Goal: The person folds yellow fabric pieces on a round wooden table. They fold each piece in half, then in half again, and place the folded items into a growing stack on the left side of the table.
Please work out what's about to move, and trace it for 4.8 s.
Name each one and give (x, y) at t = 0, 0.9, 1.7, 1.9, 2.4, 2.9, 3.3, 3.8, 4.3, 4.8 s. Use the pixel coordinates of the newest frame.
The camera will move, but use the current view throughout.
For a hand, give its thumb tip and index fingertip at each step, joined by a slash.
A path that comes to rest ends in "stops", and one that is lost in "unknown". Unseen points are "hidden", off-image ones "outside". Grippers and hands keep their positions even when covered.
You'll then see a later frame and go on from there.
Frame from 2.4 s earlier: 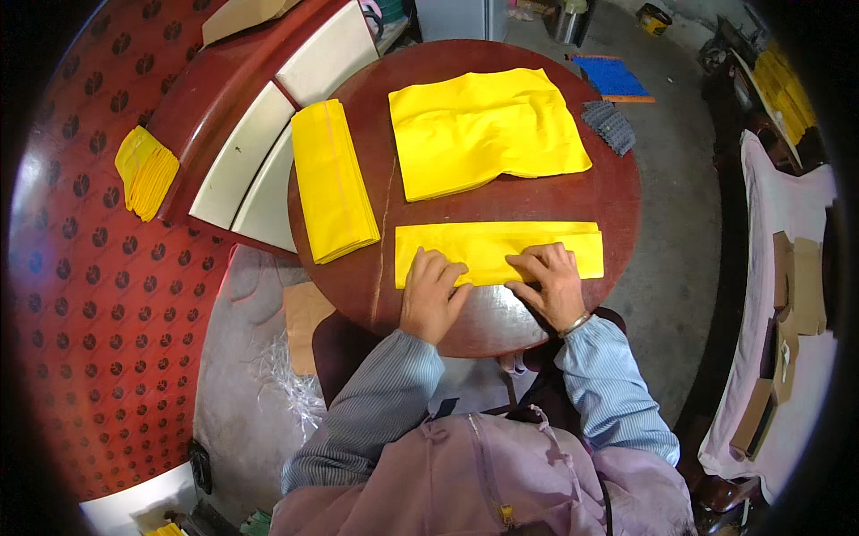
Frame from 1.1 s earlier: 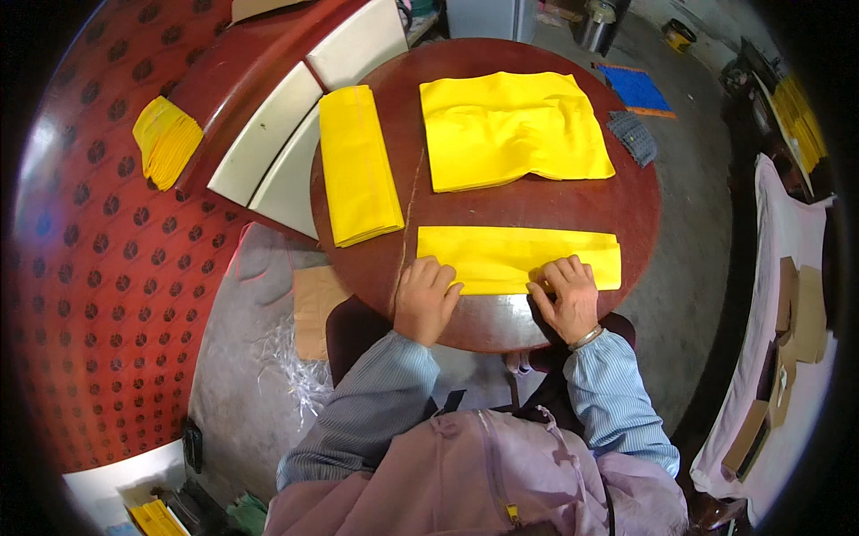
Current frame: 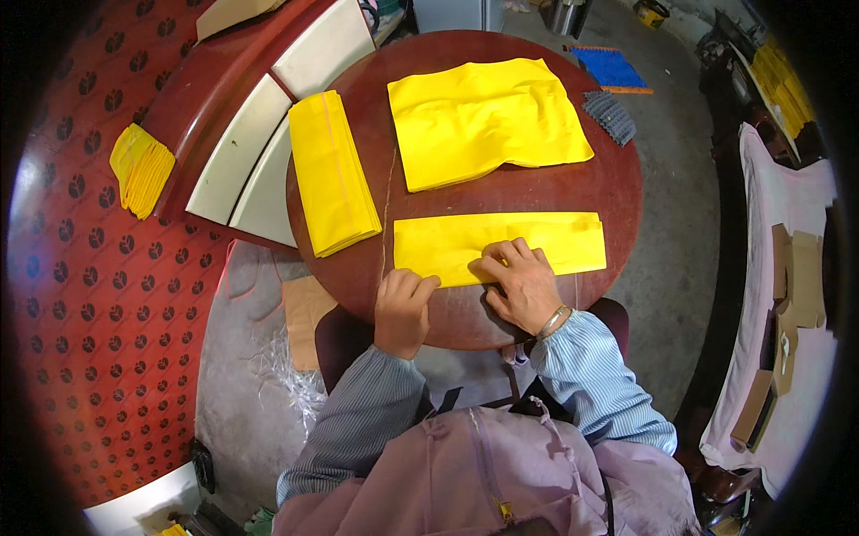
left hand: (423, 297)/(435, 283) (460, 268)/(459, 253) (437, 295)/(440, 283) (442, 289)/(444, 273) (461, 286)/(465, 274) (440, 303)/(444, 289) (451, 298)/(453, 281) (466, 280)/(456, 268) (476, 263)/(464, 243) (502, 271)/(494, 225)
right hand: (491, 289)/(481, 268) (556, 266)/(564, 259) (591, 265)/(595, 256) (591, 264)/(597, 257) (545, 270)/(540, 255) (513, 292)/(514, 276) (554, 289)/(559, 274) (583, 268)/(590, 266) (599, 257)/(607, 258) (597, 265)/(602, 253)

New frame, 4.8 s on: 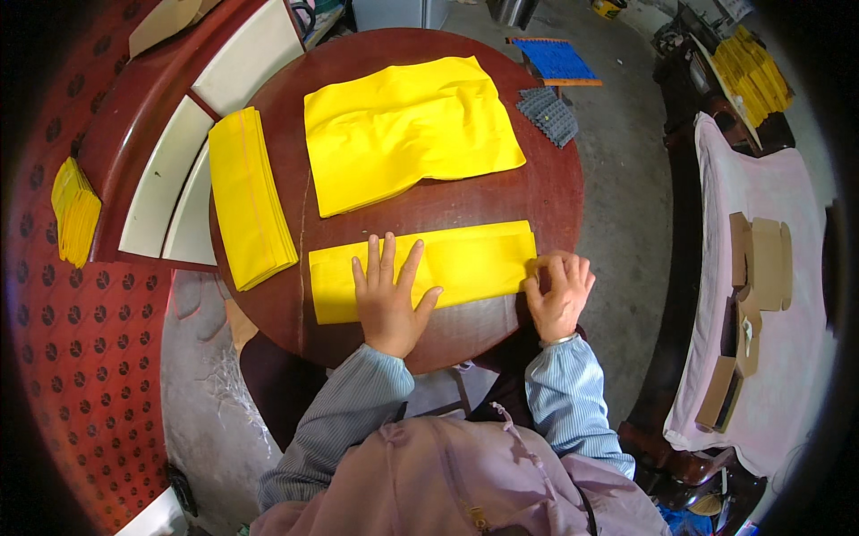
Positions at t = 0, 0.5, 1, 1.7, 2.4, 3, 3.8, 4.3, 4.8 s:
folded yellow fabric strip: (425, 269) (425, 268) (425, 268) (422, 269) (426, 302) (420, 324) (219, 203) (247, 198) (243, 198)
left hand: (429, 289)/(417, 243) (437, 286)/(415, 241) (437, 290)/(417, 244) (419, 288)/(372, 242) (400, 306)/(364, 243) (399, 374)/(410, 364) (209, 176)/(219, 154) (238, 178)/(241, 168) (229, 179)/(224, 174)
right hand: (531, 277)/(537, 266) (508, 290)/(510, 281) (457, 293)/(458, 272) (472, 262)/(489, 214) (505, 310)/(517, 279) (495, 364)/(488, 347) (267, 266)/(261, 226) (277, 240)/(283, 229) (288, 266)/(297, 244)

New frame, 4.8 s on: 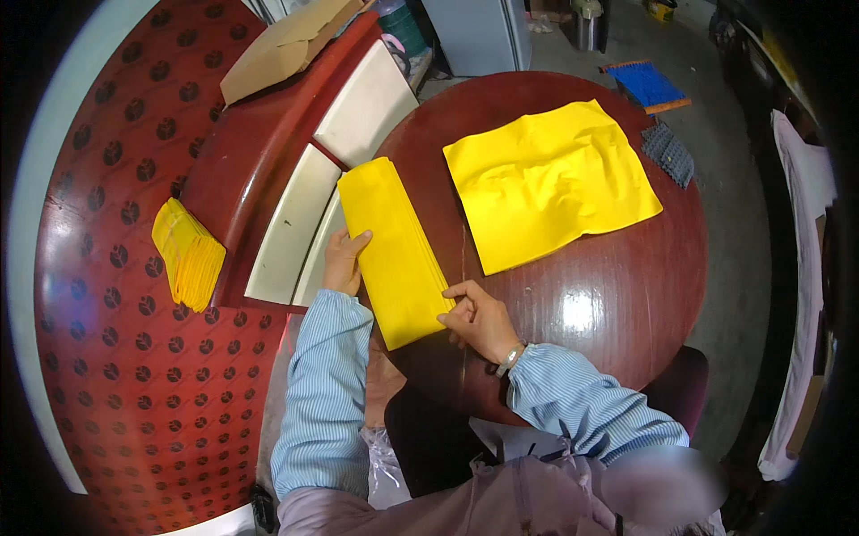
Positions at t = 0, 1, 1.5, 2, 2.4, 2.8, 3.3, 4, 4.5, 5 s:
stack of unfolded yellow sheets: (552, 182) (552, 182) (555, 177) (590, 237) (588, 257) (587, 261) (597, 266) (586, 260) stops
left hand: (367, 230)/(358, 224) (519, 320)/(521, 303) (560, 235)/(567, 201) (550, 292)/(578, 269) (527, 307)/(560, 287) (520, 310)/(557, 287) (516, 360)/(536, 345) (599, 344)/(616, 339) (598, 353)/(615, 346) (610, 356)/(614, 345)
right hand: (443, 319)/(450, 297) (657, 245)/(663, 232) (661, 185)/(667, 170) (679, 293)/(680, 273) (680, 213)/(680, 192) (674, 206)/(676, 180) (668, 335)/(671, 324) (634, 364)/(632, 349) (632, 362)/(629, 351) (626, 353)/(635, 346)

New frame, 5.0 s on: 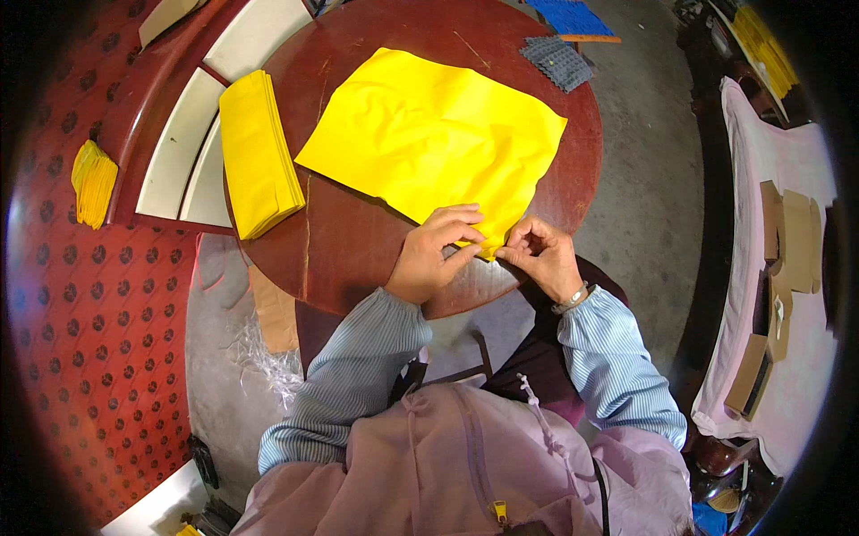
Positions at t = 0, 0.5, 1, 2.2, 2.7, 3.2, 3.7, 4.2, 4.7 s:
left hand: (474, 251)/(478, 239) (476, 251)/(475, 242) (474, 253)/(473, 234) (463, 246)/(472, 232) (465, 245)/(473, 233) (472, 249)/(475, 234) (475, 242)/(469, 229) (467, 237)/(461, 227) (467, 224)/(465, 208)
right hand: (499, 253)/(509, 246) (498, 254)/(503, 243) (493, 244)/(501, 238) (496, 243)/(502, 235) (494, 245)/(504, 237) (495, 245)/(503, 237) (515, 203)/(520, 199) (559, 91)/(564, 79) (505, 255)/(498, 240)

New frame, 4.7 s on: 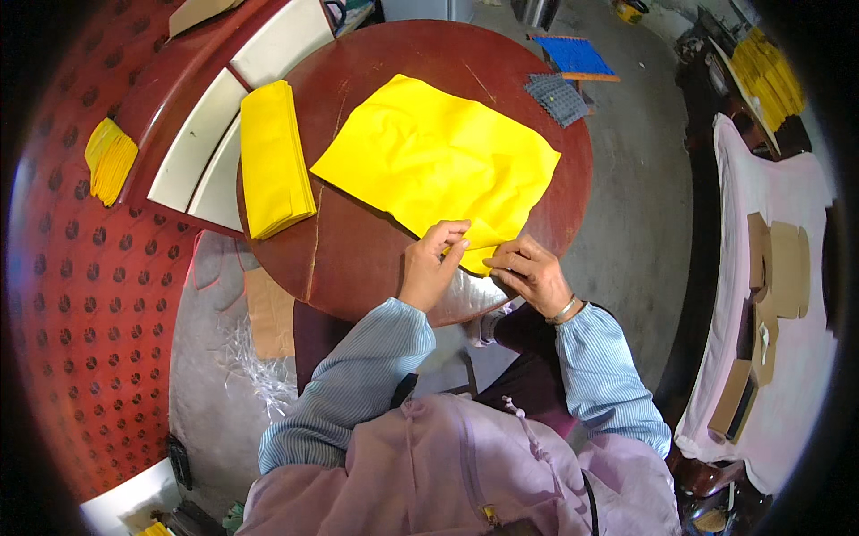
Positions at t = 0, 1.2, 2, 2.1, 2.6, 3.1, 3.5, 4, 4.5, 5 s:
left hand: (464, 243)/(464, 229) (461, 255)/(468, 236) stops

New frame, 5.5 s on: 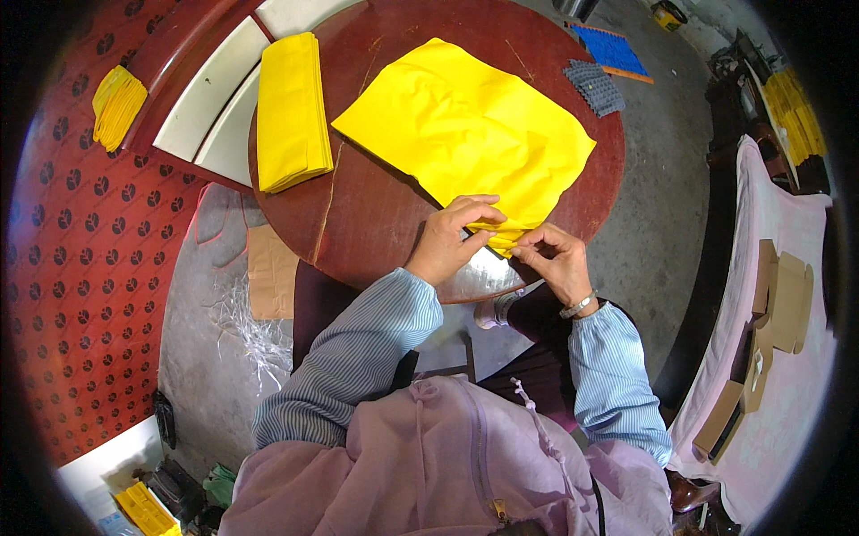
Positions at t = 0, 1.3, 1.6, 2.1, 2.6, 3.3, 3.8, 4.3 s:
right hand: (514, 252)/(520, 245) (597, 112)/(603, 96) (593, 114)/(599, 102) (529, 254)/(530, 242) (515, 249)/(521, 241) stops

